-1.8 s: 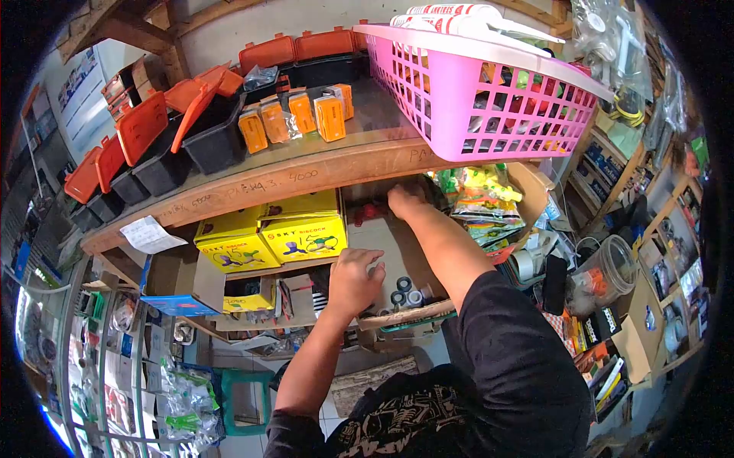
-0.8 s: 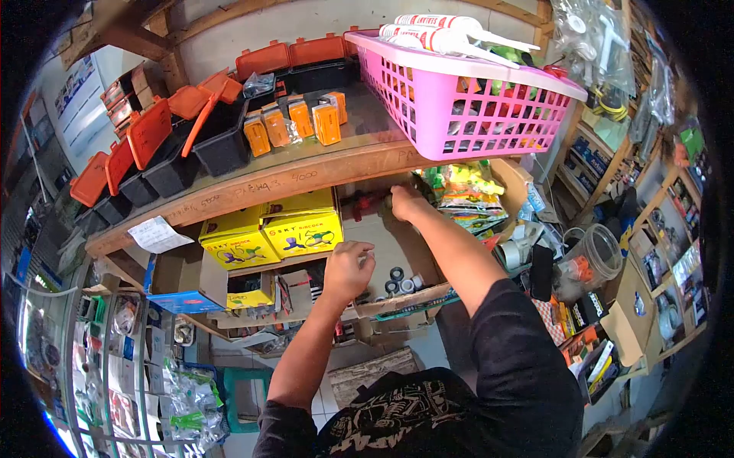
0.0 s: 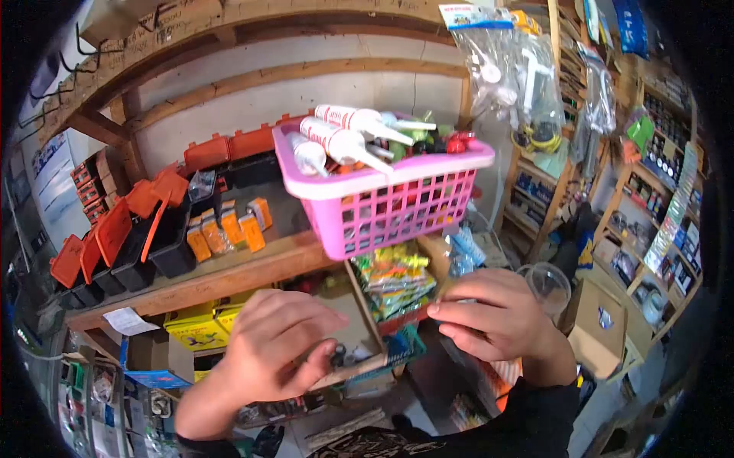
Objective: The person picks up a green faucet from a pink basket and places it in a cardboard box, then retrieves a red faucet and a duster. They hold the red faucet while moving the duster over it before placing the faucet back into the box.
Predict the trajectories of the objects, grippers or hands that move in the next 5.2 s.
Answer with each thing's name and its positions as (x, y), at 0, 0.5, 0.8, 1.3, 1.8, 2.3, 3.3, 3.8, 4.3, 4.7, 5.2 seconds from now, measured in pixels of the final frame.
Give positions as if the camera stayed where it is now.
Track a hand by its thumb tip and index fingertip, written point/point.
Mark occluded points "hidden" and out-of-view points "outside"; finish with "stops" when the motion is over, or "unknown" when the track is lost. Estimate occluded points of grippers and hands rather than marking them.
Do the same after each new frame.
green plastic faucet with black handle: hidden (417, 127) (417, 127) (417, 127) (411, 121) (407, 112) (436, 82) (325, 444) outside outside outside
black feather duster with pink handle: (276, 355) (276, 355) (276, 355) (276, 355) (276, 355) (276, 355) (276, 355) (276, 355) (276, 355) (275, 363) outside
bunch of white sealant tubes: (344, 134) (350, 147) (353, 155) (350, 162) (348, 161) (349, 147) (346, 131) (346, 131) (346, 131) (346, 131) hidden
left hand: (328, 344)/(335, 327) (434, 111)/(441, 101) (428, 111)/(415, 105) (408, 130)/(391, 123) (396, 122)/(392, 111) (396, 111)/(401, 97) (395, 102)/(428, 81) (281, 428)/(313, 400) outside/(264, 453) outside outside/(256, 451)
right hand: (448, 327)/(438, 311) (490, 111)/(489, 104) (474, 120)/(474, 113) (442, 123)/(433, 107) (427, 125)/(416, 111) (416, 115)/(408, 107) (444, 95)/(446, 47) (339, 447)/(306, 421) (316, 431)/(317, 420) (285, 385)/(291, 392) outside

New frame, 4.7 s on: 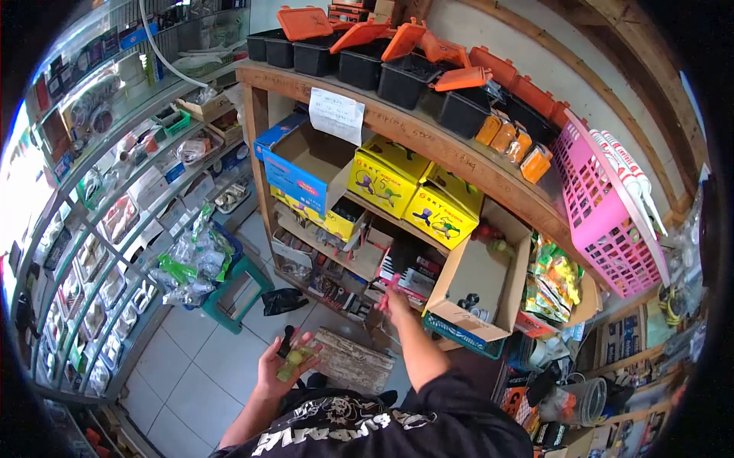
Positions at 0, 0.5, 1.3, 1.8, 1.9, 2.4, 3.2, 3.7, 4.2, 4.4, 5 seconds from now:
green plastic faucet with black handle: (292, 357) (299, 343) (310, 320) (306, 323) (307, 323) (309, 321) (308, 321) (311, 324) (313, 327) (314, 325) (317, 319)
black feather duster with pink handle: (400, 261) (327, 366) (334, 380) (327, 387) (352, 354) (326, 390) (369, 337) (346, 360) (367, 345) (349, 357) (331, 377)
left hand: (277, 337)/(298, 329) (288, 319)/(308, 312) (284, 298)/(314, 290) (279, 300)/(312, 291) (281, 300)/(312, 291) (283, 298)/(316, 288) (282, 297)/(316, 289) (287, 299)/(316, 287) (292, 301)/(314, 290) (297, 300)/(315, 289) (297, 311)/(310, 294)
right hand: (386, 284)/(384, 293) (401, 425)/(398, 419) (418, 421)/(420, 425) (418, 421)/(422, 427) (417, 419)/(420, 426) (415, 422)/(418, 427) (419, 412)/(420, 418) (416, 418)/(416, 423) (415, 422)/(415, 424) stops

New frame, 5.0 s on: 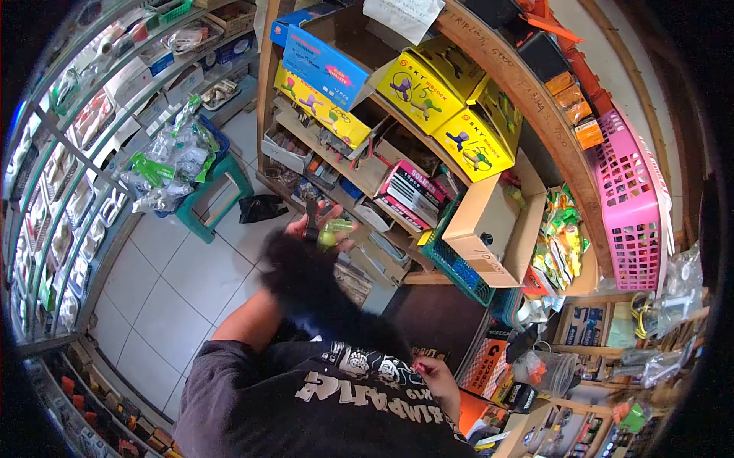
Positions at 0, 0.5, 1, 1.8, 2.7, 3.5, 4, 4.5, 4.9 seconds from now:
green plastic faucet with black handle: (329, 234) (339, 231) (333, 245) (321, 273) (429, 305) (438, 311) (424, 322) (389, 291) (377, 281)
black feather duster with pink handle: (327, 303) (344, 292) (367, 283) (328, 339) (379, 349) (386, 351) (475, 329) (396, 333) (402, 330)
left hand: (304, 221)/(323, 202) (291, 215)/(329, 206) (292, 215)/(328, 207) (274, 253)/(307, 217) (388, 280)/(432, 242) (387, 307)/(433, 259) (397, 285)/(428, 275) (362, 263)/(375, 277) (368, 263)/(378, 266)
right hand: (411, 368)/(411, 369) (414, 370)/(415, 374) (416, 368)/(418, 374) (422, 384)/(423, 389) (444, 410)/(439, 409) (441, 421)/(438, 424) (441, 417)/(432, 417) (416, 412)/(410, 417) (418, 410)/(412, 415)

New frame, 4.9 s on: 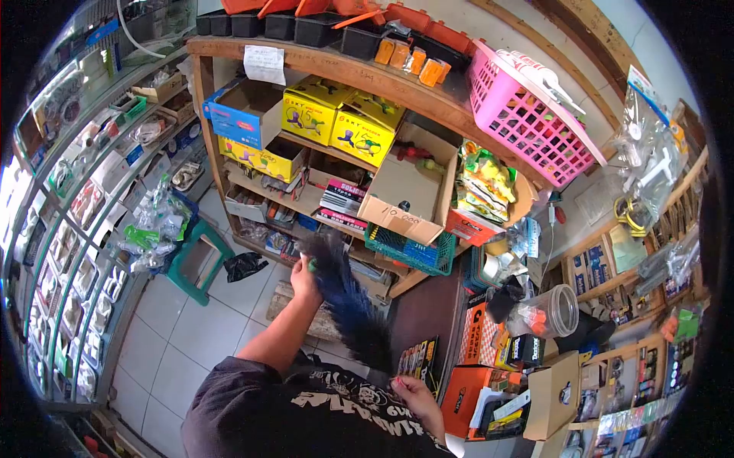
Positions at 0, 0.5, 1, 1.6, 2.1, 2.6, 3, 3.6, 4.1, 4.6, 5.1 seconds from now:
green plastic faucet with black handle: (312, 266) (327, 270) (346, 276) (342, 280) (338, 284) (334, 263) (294, 232) (271, 224) (252, 217) stops
black feather duster with pink handle: (347, 303) (366, 315) (383, 308) (360, 319) (387, 300) (343, 329) (357, 256) (292, 258) (324, 230) (312, 261) (274, 285)
left hand: (297, 250)/(312, 254) (307, 242)/(358, 242) (316, 243)/(358, 245) (314, 244)/(358, 243) (307, 249)/(349, 245) (301, 235)/(343, 232) (265, 202)/(302, 198) (227, 193)/(263, 189) (223, 194)/(260, 185) (232, 188)/(273, 179) (216, 198)/(257, 182)
right hand: (393, 382)/(391, 391) (420, 390)/(417, 396) (421, 386)/(415, 395) (418, 393)/(412, 399) (418, 393)/(417, 402) (410, 393)/(411, 401) (398, 351)/(397, 357) (364, 325)/(363, 333) (373, 314)/(370, 319) (379, 324)/(376, 329) (368, 326)/(367, 329)

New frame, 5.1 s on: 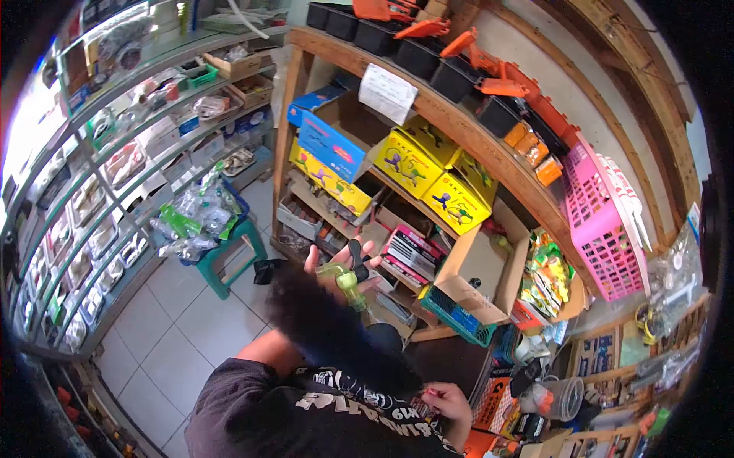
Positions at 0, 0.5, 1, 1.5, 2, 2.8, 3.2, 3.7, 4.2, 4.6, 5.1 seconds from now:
green plastic faucet with black handle: (346, 279) (329, 286) (334, 288) (338, 290) (345, 299) (487, 319) (501, 285) (487, 251) (477, 238) stops
black feather duster with pink handle: (335, 332) (378, 292) (363, 308) (403, 264) (416, 238) stops
left hand: (311, 243)/(360, 237) (288, 252)/(339, 242) (295, 251)/(339, 237) (309, 257)/(352, 252) (318, 262)/(359, 265) (495, 313)/(507, 293) (490, 282)/(498, 270) (469, 290)/(480, 280) (463, 290)/(477, 282) (461, 293)/(476, 284) (468, 284)/(480, 276)
right hand: (423, 393)/(419, 394) (423, 384)/(415, 388) (418, 383)/(411, 386) (397, 321)/(398, 316) (389, 302)/(418, 285) (473, 324)/(491, 312) (496, 299)/(511, 290) (493, 260)/(497, 253) (486, 250)/(483, 249) (487, 248)/(486, 246) (470, 383)/(471, 382)

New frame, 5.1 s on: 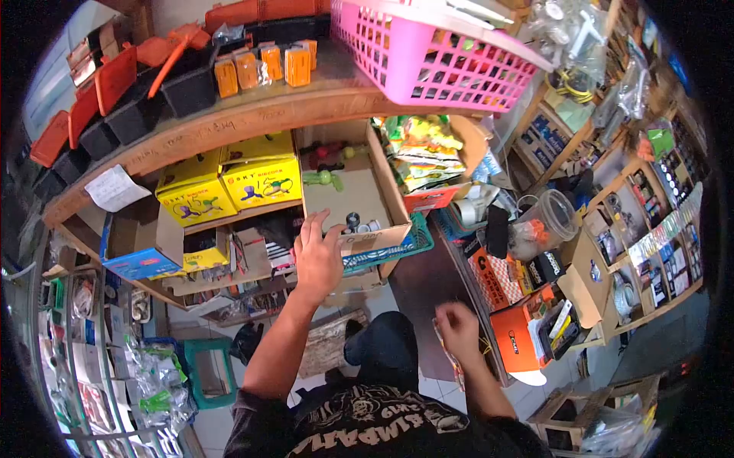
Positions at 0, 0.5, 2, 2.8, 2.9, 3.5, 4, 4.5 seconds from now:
black feather duster with pink handle: (276, 230) (276, 230) (276, 230) (276, 230) (276, 230) (276, 230) (281, 241) (288, 248)
red plastic faucet with black handle: hidden hidden (534, 38) (523, 15) (545, 6) (310, 312) (260, 360) (251, 374)
left hand: (338, 246)/(342, 228) (384, 244)/(389, 225) (530, 28)/(528, 20) (511, 17)/outside outside (274, 311)/(302, 287) (226, 362)/(246, 341) (228, 380)/(238, 361)
right hand: (440, 314)/(440, 311) (486, 313)/(486, 307) (561, 52)/(562, 47) (543, 13)/(540, 3) (565, 14)/(564, 4) (335, 303)/(337, 286) (290, 286)/(297, 270) (300, 289)/(300, 291)

